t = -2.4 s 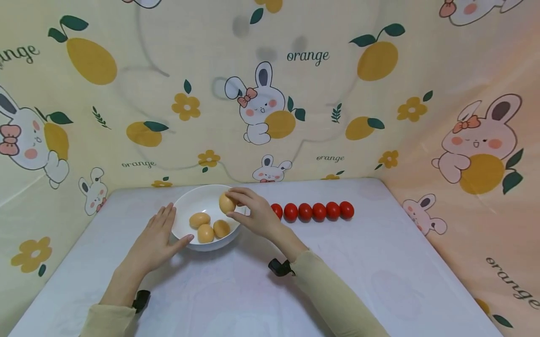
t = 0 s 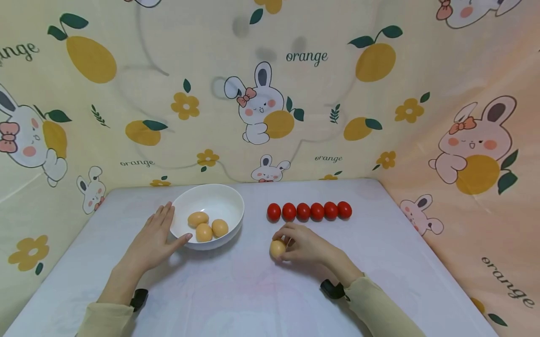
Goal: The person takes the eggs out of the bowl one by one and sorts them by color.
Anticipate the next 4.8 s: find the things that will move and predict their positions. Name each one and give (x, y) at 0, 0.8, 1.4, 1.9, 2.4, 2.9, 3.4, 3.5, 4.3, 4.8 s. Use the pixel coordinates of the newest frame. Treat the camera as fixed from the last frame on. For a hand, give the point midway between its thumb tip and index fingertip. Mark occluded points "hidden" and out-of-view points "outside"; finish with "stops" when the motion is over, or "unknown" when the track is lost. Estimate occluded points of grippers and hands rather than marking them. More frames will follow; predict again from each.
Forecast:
right hand: (281, 251) (279, 249) (276, 239) (261, 220) (234, 213) (220, 219) stops

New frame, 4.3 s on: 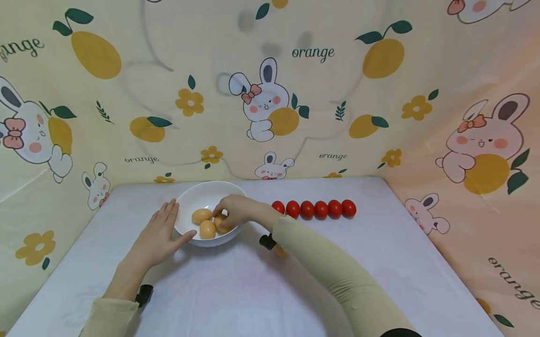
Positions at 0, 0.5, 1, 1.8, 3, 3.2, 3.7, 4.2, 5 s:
tan egg: (222, 224) (219, 219) (215, 213) (231, 205) (294, 221) (298, 228) (300, 242) stops
right hand: (222, 222) (221, 218) (217, 212) (234, 204) (297, 218) (300, 224) (302, 237) stops

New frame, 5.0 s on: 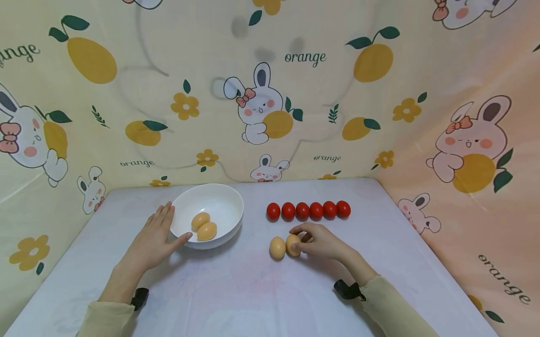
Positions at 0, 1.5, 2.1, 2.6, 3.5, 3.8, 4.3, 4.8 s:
right hand: (294, 240) (261, 207) (225, 212) (210, 224) (205, 231) (205, 231) (205, 228) (204, 224)

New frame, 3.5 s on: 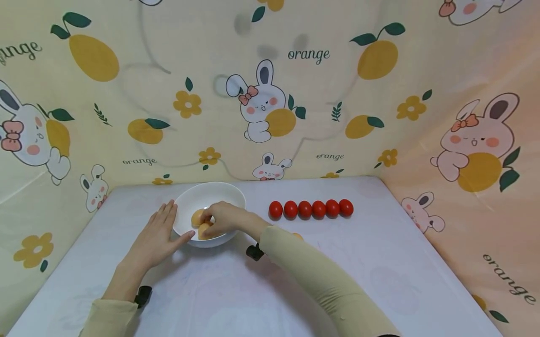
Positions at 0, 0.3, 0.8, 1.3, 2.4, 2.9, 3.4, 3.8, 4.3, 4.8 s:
tan egg: (206, 230) (206, 230) (205, 228) (202, 223) (228, 206) (261, 203) (293, 209) (310, 220) (314, 235) (314, 242)
right hand: (207, 230) (207, 229) (207, 227) (207, 223) (232, 206) (264, 203) (297, 208) (312, 220) (318, 234) (318, 241)

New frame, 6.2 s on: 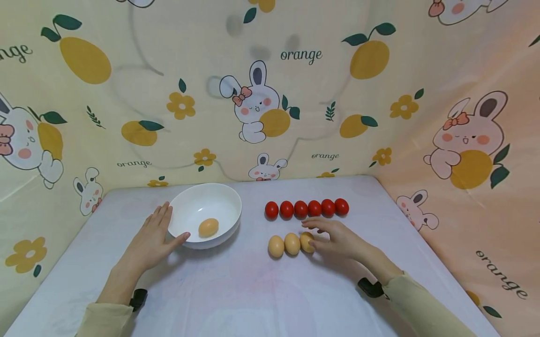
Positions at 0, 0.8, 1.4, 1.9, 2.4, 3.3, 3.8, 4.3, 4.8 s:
tan egg: (208, 227) (208, 227) (208, 227) (208, 227) (208, 227) (204, 227) (204, 227) (203, 223) (202, 217)
right hand: (310, 235) (272, 213) (236, 209) (215, 212) (209, 221) (208, 231) (208, 229) (208, 226) (206, 218)

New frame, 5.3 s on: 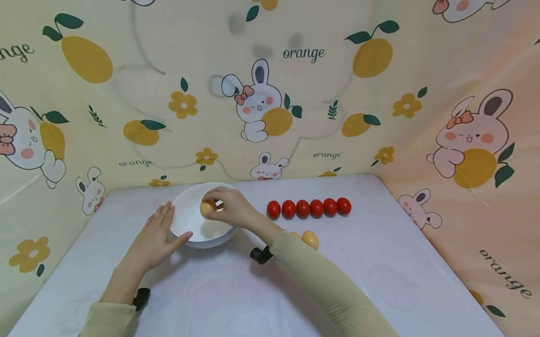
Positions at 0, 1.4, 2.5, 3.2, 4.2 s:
tan egg: (208, 210) (269, 201) (324, 214) (327, 236) (326, 240)
right hand: (210, 208) (271, 200) (326, 212) (329, 232) (327, 235)

